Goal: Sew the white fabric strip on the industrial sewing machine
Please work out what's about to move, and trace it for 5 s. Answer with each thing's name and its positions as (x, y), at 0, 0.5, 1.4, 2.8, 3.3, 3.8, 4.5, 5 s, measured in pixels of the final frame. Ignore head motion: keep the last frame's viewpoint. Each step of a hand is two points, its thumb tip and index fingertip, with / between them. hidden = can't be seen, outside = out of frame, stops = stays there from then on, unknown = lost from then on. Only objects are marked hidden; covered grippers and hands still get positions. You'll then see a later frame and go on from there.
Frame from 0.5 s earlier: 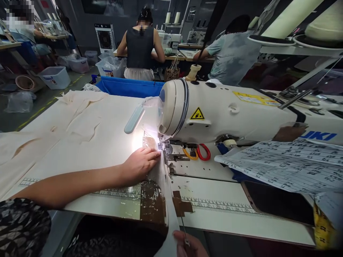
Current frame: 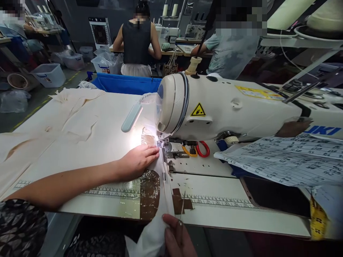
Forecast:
white fabric piece: (164, 203) (161, 205) (157, 194) (154, 185) (154, 185) (138, 186) (153, 167) (153, 168)
wooden-handled awl: hidden hidden (173, 185) (170, 176) (169, 173) (152, 189) (167, 169) (167, 167)
left hand: (147, 162)/(161, 156) (154, 157)/(158, 157) (154, 155)/(159, 156) (154, 155)/(152, 157) (154, 156)/(153, 156) unknown

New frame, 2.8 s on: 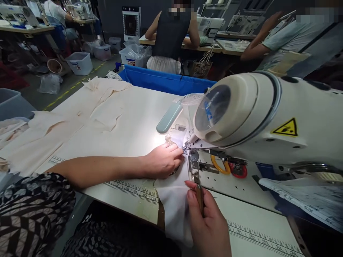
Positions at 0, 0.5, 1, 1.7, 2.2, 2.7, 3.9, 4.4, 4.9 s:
white fabric piece: (176, 194) (175, 194) (165, 196) (178, 175) (178, 177) (178, 175) (178, 174) (178, 177) (178, 199)
wooden-handled awl: (198, 191) (197, 187) (182, 203) (195, 182) (196, 181) (195, 175) (195, 176) (195, 177) (198, 199)
right hand: (189, 189)/(185, 183) (188, 190)/(184, 182) (181, 207)/(171, 191) (200, 187)/(192, 176) (204, 187)/(193, 175) (204, 186)/(193, 173) (204, 185)/(194, 173) (204, 187)/(196, 175) unknown

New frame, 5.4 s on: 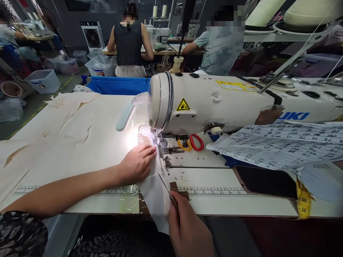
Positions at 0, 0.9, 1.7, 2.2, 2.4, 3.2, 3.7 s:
white fabric piece: (155, 187) (157, 181) (153, 168) (157, 167) (156, 165) (146, 143) (142, 141)
wooden-handled awl: (171, 196) (167, 183) (159, 170) (162, 177) (180, 180) (185, 183) (177, 178)
left hand: (150, 164)/(159, 154) (152, 172)/(158, 157) (149, 160)/(154, 150) (153, 167)/(156, 161) (151, 167)/(157, 158) (153, 168)/(155, 162) (153, 164)/(153, 159)
right hand: (174, 204)/(170, 192) (173, 189)/(166, 181) (163, 174)/(158, 170) (165, 180)/(161, 174) (176, 183)/(173, 177) (177, 183)/(177, 179) (174, 180)/(178, 171)

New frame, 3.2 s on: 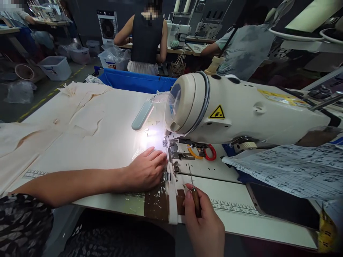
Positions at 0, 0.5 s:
wooden-handled awl: (195, 193) (188, 187)
right hand: (187, 192)/(185, 187) (185, 189)/(188, 179)

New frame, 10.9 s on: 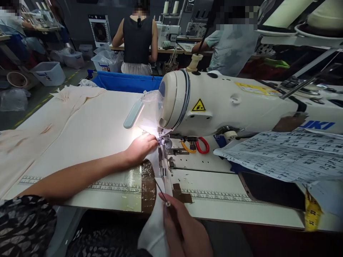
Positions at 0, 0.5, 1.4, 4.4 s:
wooden-handled awl: hidden (170, 170) (168, 160) (180, 201)
white fabric piece: (160, 196) (160, 175) (158, 170) (165, 203)

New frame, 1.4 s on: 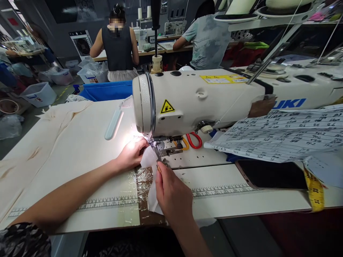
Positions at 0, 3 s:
wooden-handled awl: (159, 163) (177, 205)
white fabric piece: (152, 175) (162, 210)
left hand: (150, 152)/(148, 151) (148, 157)/(150, 158)
right hand: (162, 170)/(158, 163) (169, 208)/(166, 204)

